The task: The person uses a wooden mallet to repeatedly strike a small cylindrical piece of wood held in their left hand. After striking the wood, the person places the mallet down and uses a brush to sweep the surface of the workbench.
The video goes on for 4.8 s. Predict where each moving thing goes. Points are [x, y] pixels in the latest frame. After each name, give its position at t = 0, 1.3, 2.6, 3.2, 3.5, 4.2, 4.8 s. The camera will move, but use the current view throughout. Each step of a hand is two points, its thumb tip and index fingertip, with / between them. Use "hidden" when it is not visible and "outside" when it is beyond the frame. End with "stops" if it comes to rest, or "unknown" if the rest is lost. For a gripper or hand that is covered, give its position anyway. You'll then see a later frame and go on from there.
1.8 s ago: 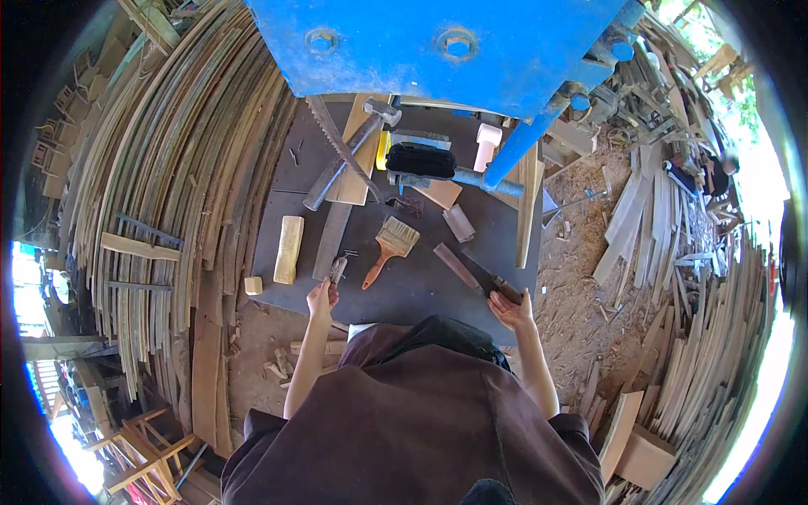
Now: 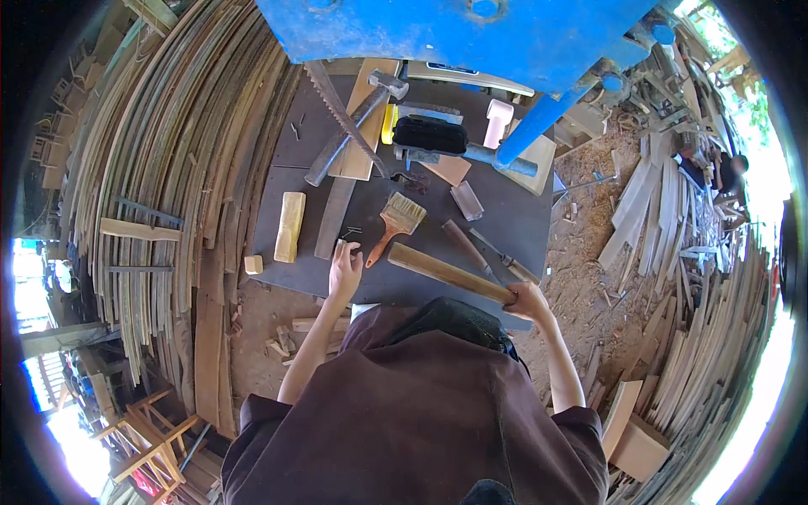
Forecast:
long square wooden stick: [454, 275] [457, 269] [437, 251] stops
brown sandpaper block: [467, 201] [467, 201] [414, 241] [390, 236] [431, 244] [423, 242] [436, 247]
left hand: [360, 255]/[356, 246] [428, 219]/[429, 207] [418, 252]/[417, 224] [408, 248]/[410, 225] [440, 257]/[446, 232] [436, 258]/[439, 233] [446, 267]/[452, 240]
right hand: [505, 308]/[510, 297] [504, 274]/[507, 255] [479, 266]/[482, 255] stops

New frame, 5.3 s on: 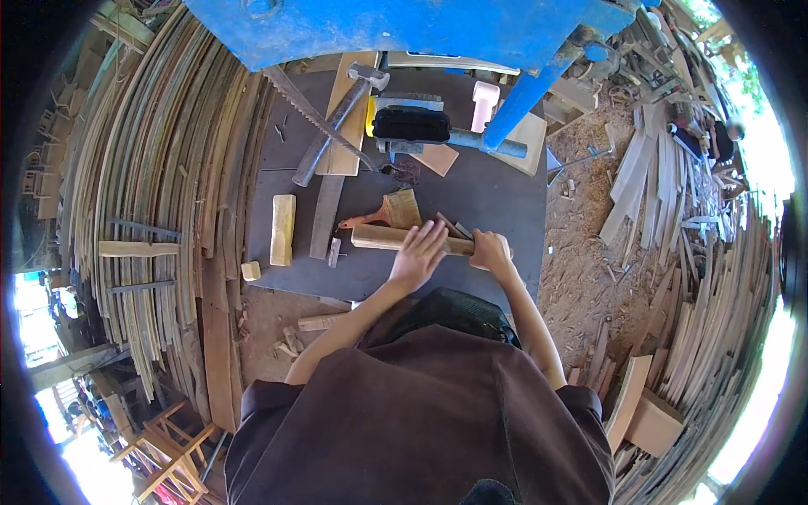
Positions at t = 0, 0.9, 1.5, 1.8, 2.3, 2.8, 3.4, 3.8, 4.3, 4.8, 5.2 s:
brown sandpaper block: [431, 239] [386, 233] [403, 238] [387, 237] [368, 232] [397, 238] [419, 237] [374, 232] [358, 233] [400, 235] [400, 234]
left hand: [442, 254]/[443, 230] [402, 246]/[404, 222] [417, 253]/[418, 229] [402, 254]/[402, 230] [379, 250]/[387, 232] [411, 256]/[410, 227] [427, 256]/[433, 228] [389, 250]/[387, 223] [369, 247]/[367, 220] [409, 253]/[417, 226] [414, 248]/[413, 222]

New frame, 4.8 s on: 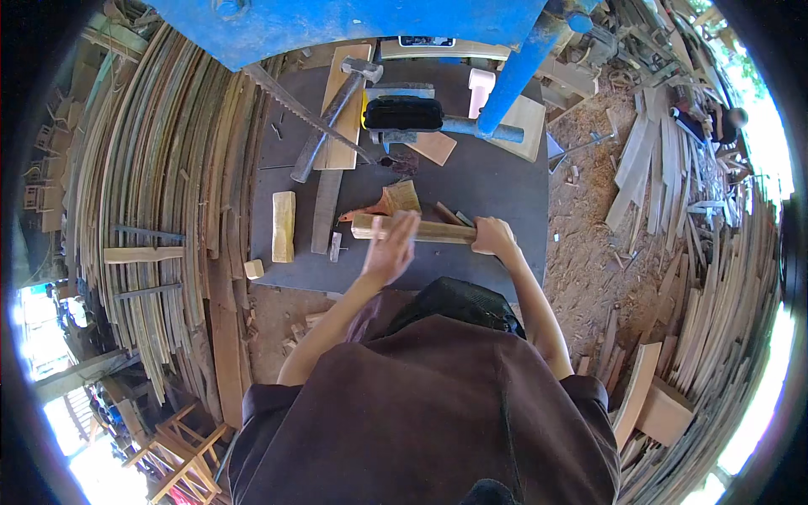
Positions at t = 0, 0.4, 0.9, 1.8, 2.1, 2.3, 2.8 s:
brown sandpaper block: [399, 227] [399, 226] [356, 227] [359, 227] [441, 229] [387, 227] [411, 232]
left hand: [409, 245]/[416, 218] [414, 240]/[412, 213] [368, 243]/[366, 215] [376, 238]/[373, 213] [447, 249]/[455, 223] [400, 246]/[403, 219] [421, 249]/[424, 221]

